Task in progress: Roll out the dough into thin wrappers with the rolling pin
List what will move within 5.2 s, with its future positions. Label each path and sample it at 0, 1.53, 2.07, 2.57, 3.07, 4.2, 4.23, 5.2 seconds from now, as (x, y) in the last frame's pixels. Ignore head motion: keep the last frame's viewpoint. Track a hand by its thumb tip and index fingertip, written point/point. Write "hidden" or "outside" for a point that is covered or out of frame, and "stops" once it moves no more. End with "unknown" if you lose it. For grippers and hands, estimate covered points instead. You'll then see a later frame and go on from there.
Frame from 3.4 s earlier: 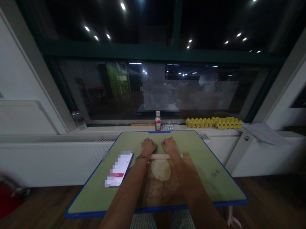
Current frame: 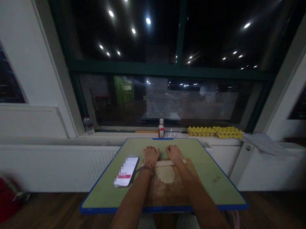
wooden rolling pin: (165, 163) (165, 167) (166, 172) (165, 166) (165, 164) (164, 165) stops
left hand: (159, 149)/(156, 152) (161, 158)/(159, 155) (164, 163)/(162, 156) (162, 155)/(159, 149) (161, 151)/(158, 147) (161, 160)/(161, 161) (162, 161)/(161, 162) (162, 159)/(161, 155)
right hand: (168, 148)/(167, 150) (166, 160)/(169, 155) (168, 164)/(167, 162) (168, 155)/(167, 155) (167, 149)/(169, 151) (167, 158)/(165, 156) (167, 159)/(165, 157) (166, 161)/(165, 159)

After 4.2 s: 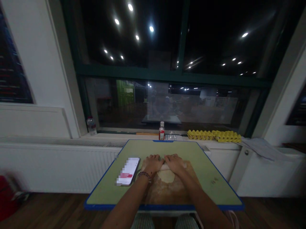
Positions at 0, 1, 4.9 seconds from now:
left hand: (162, 161)/(162, 162) (163, 160)/(162, 156) (163, 154)/(159, 154)
right hand: (167, 160)/(165, 158) (166, 162)/(166, 160) (168, 152)/(170, 154)

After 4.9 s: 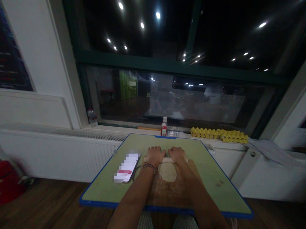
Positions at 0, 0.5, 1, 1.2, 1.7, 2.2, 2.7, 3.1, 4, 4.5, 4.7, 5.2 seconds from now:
wooden rolling pin: (166, 160) (166, 160) (166, 160) (166, 159) (166, 160) (167, 165) (168, 174) (172, 164) (179, 164) stops
left hand: (165, 151)/(161, 151) (164, 150)/(159, 150) (164, 149)/(159, 149) (164, 149)/(159, 150) (164, 151)/(159, 150) (167, 159)/(164, 154) (169, 184)/(169, 167) (166, 182)/(162, 165) (170, 176)/(171, 169) (165, 179)/(171, 174) (164, 176)/(170, 172) (160, 165)/(161, 165)
right hand: (170, 150)/(172, 152) (170, 150)/(171, 150) (169, 150)/(171, 149) (169, 150)/(171, 149) (169, 150)/(171, 150) (171, 157)/(172, 151) (174, 179)/(173, 169) (180, 173)/(181, 169) (186, 171)/(189, 173) stops

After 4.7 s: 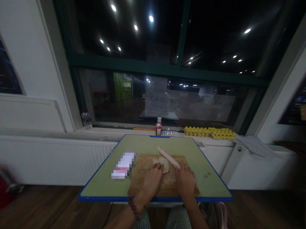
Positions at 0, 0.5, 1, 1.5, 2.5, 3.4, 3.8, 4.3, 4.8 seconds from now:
wooden rolling pin: (172, 160) (172, 160) (172, 160) (169, 162) (160, 168) (160, 165) (161, 166) (163, 173) (161, 164)
flat sheet of pale dough: (162, 165) (158, 164) (159, 171) (159, 172) (158, 174) (158, 174) (158, 174) (160, 171) (158, 173)
left hand: (158, 172)/(163, 169) (153, 162)/(155, 162) (152, 165)/(151, 165) (148, 166)/(145, 156) (151, 159)/(151, 153) (159, 160)/(156, 154) (156, 156)/(152, 149) (158, 168)/(156, 157) (155, 151)/(152, 144)
right hand: (178, 167)/(180, 168) (178, 167)/(180, 167) (178, 167)/(180, 167) (176, 168)/(177, 168) (172, 167)/(168, 161) (163, 158)/(164, 152) (165, 159)/(165, 152) (167, 170)/(165, 165) (163, 154)/(165, 152)

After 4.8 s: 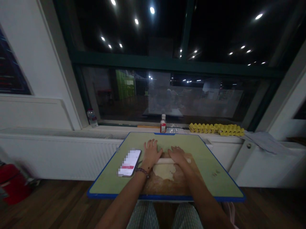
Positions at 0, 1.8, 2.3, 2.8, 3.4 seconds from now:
left hand: (160, 148)/(157, 141) (157, 147)/(156, 148) stops
right hand: (169, 151)/(170, 149) (171, 149)/(174, 148) (173, 149)/(176, 150) (172, 149)/(175, 149) (173, 148)/(176, 146)

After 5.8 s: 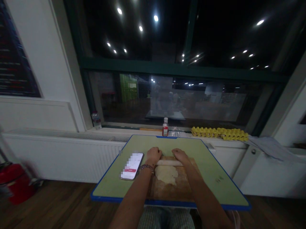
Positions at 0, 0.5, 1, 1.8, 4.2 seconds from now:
left hand: (160, 151)/(159, 153) (160, 151)/(159, 153) (160, 151)/(159, 153) (162, 155)/(159, 154) (164, 157)/(161, 155)

